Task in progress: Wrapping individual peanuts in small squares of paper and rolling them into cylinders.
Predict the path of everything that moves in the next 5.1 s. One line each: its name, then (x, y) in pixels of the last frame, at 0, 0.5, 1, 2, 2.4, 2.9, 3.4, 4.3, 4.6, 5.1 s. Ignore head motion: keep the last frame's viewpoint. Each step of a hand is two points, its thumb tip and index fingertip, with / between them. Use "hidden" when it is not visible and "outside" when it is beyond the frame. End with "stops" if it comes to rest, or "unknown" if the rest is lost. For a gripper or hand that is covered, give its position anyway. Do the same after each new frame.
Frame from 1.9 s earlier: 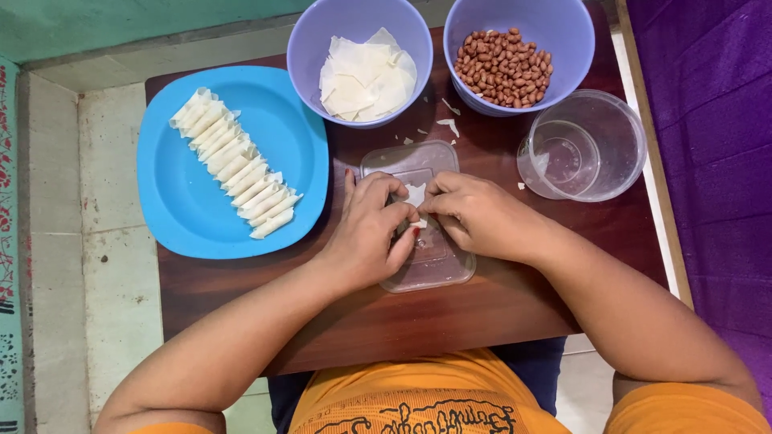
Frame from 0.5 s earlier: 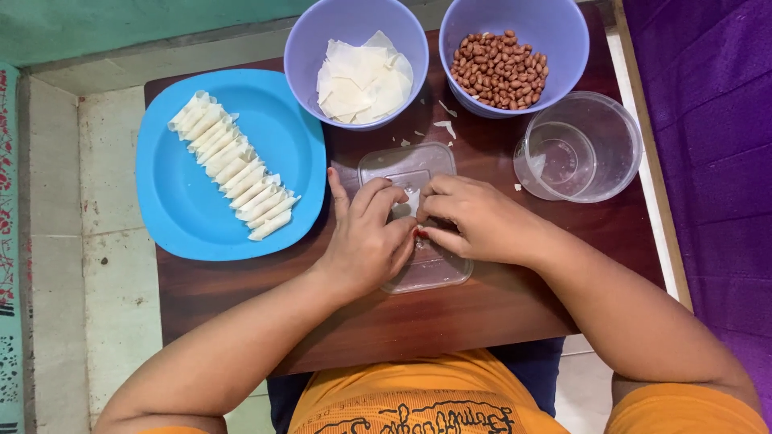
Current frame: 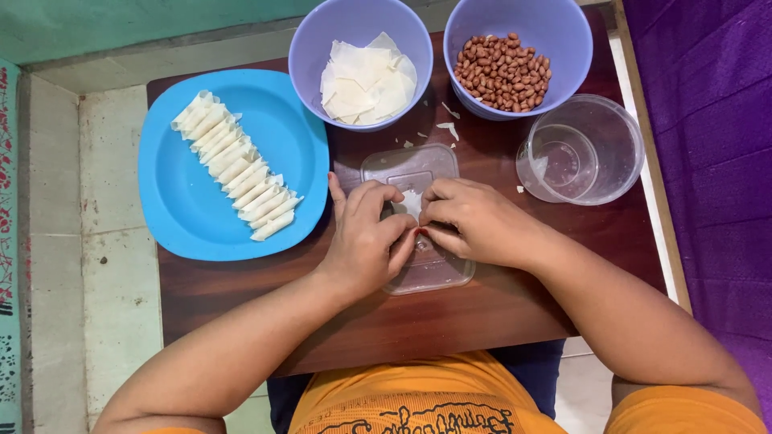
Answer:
small white paper wrapper: (410, 206) (414, 205) (412, 205) (407, 208) (406, 208) (411, 213) (409, 213) (409, 213) (411, 215) (413, 225)
left hand: (415, 226)/(410, 222) (416, 228)/(411, 222) (415, 223)/(408, 220) (413, 221)/(408, 216) (410, 215)/(408, 212) (411, 216)/(408, 211) (411, 218)/(408, 215) (411, 214)/(403, 209) (410, 215)/(403, 208) (408, 231)/(406, 230)
right hand: (430, 232)/(430, 224) (442, 216)/(428, 218) (442, 216)/(432, 217) (436, 220)/(428, 213) (426, 227)/(431, 218) (431, 219)/(429, 214) (430, 228)/(430, 217) (423, 222)/(426, 214) (424, 220)/(422, 214) (416, 225)/(416, 221)

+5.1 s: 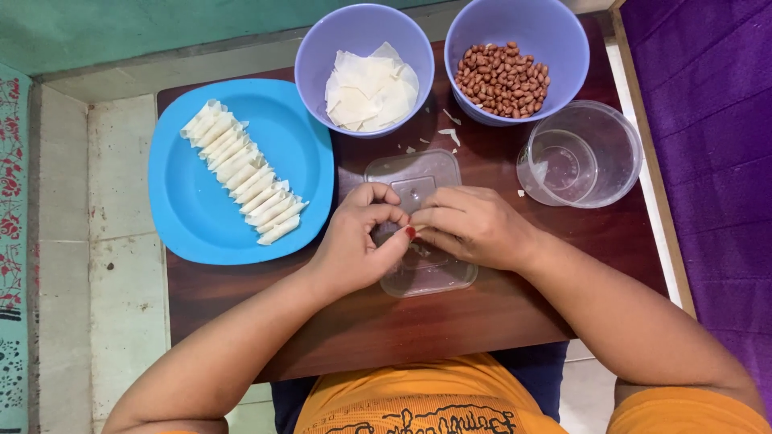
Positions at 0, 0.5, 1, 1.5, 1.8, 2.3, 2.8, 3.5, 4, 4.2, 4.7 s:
small white paper wrapper: (414, 228) (427, 217) (419, 214) (412, 217) (411, 218) (196, 132) hidden hidden hidden hidden hidden
left hand: (409, 234)/(407, 232) (409, 227)/(424, 214) (407, 224)/(413, 214) (407, 225)/(409, 211) (405, 222)/(408, 213) (194, 140)/(196, 130) (222, 163)/(226, 152) (222, 165)/(230, 160) stops

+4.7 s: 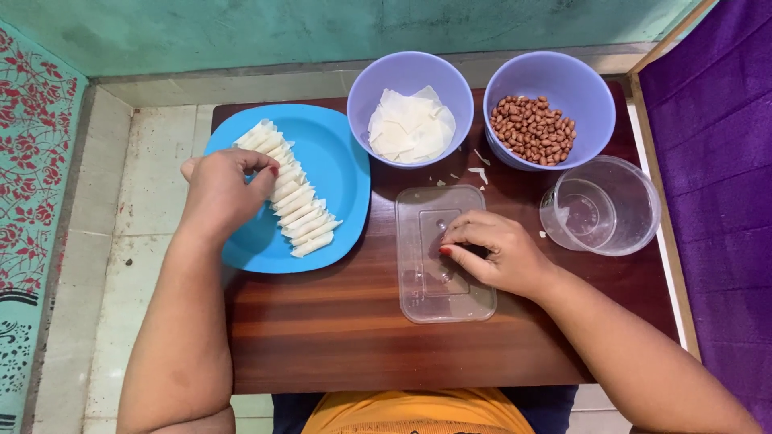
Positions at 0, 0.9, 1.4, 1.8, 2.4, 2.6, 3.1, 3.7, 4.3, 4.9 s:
small white paper wrapper: hidden hidden hidden hidden (417, 112) (416, 115) (427, 177) (432, 248) (443, 244) (437, 244)
left hand: (267, 173)/(272, 173) (325, 161)/(290, 139) (324, 154)/(299, 114) (385, 123)/(404, 115) (396, 110)/(405, 108) (398, 101)/(403, 103) (424, 169)/(421, 147) (430, 267)/(438, 206) (430, 257)/(433, 255) (425, 264)/(428, 263)
right hand: (444, 245)/(442, 245) (446, 249)/(444, 249) (447, 250)/(444, 249) (451, 254)/(450, 253) (452, 253)/(450, 253) (453, 252)/(452, 252) (461, 244)/(456, 235) (451, 255)/(447, 224) (472, 226)/(451, 232) (449, 243)/(442, 236)

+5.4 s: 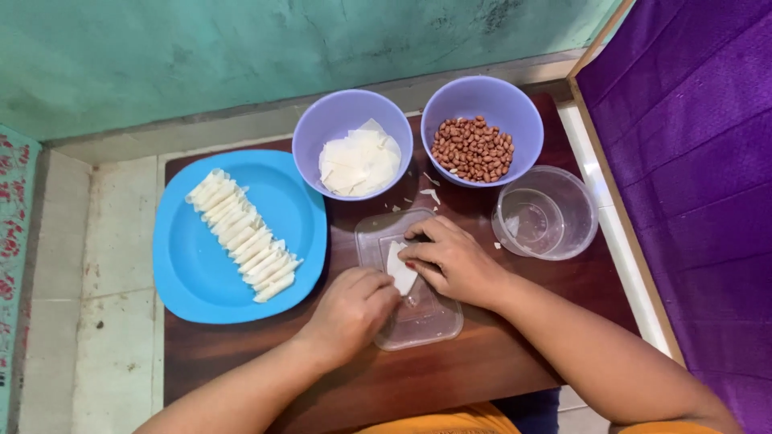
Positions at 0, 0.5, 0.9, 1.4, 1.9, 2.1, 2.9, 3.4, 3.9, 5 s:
reddish-brown peanut: hidden hidden hidden hidden hidden hidden hidden (427, 272) (403, 281) hidden
left hand: (396, 303)/(398, 293) (393, 304)/(399, 287) (392, 306)/(398, 290) (393, 304)/(399, 287) (397, 299)/(399, 286) (396, 299)/(400, 285) (396, 298)/(399, 284) (400, 291)/(399, 285) (400, 288)/(397, 282) (399, 279)/(396, 273)
right hand: (415, 267)/(403, 256) (416, 267)/(404, 256) (416, 266)/(404, 255) (418, 268)/(404, 254) (516, 138)/(505, 127) (491, 132)/(480, 120) (475, 134)/(470, 127) (441, 276)/(434, 272) (411, 287)/(409, 280) (410, 287)/(408, 280)

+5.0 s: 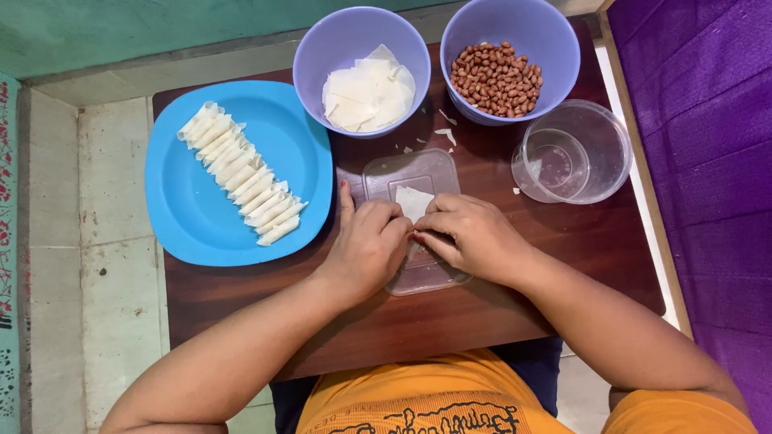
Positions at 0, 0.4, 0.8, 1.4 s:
right hand: (423, 237)/(421, 230) (425, 234)/(424, 230) (425, 233)/(423, 231) (445, 230)/(420, 225)

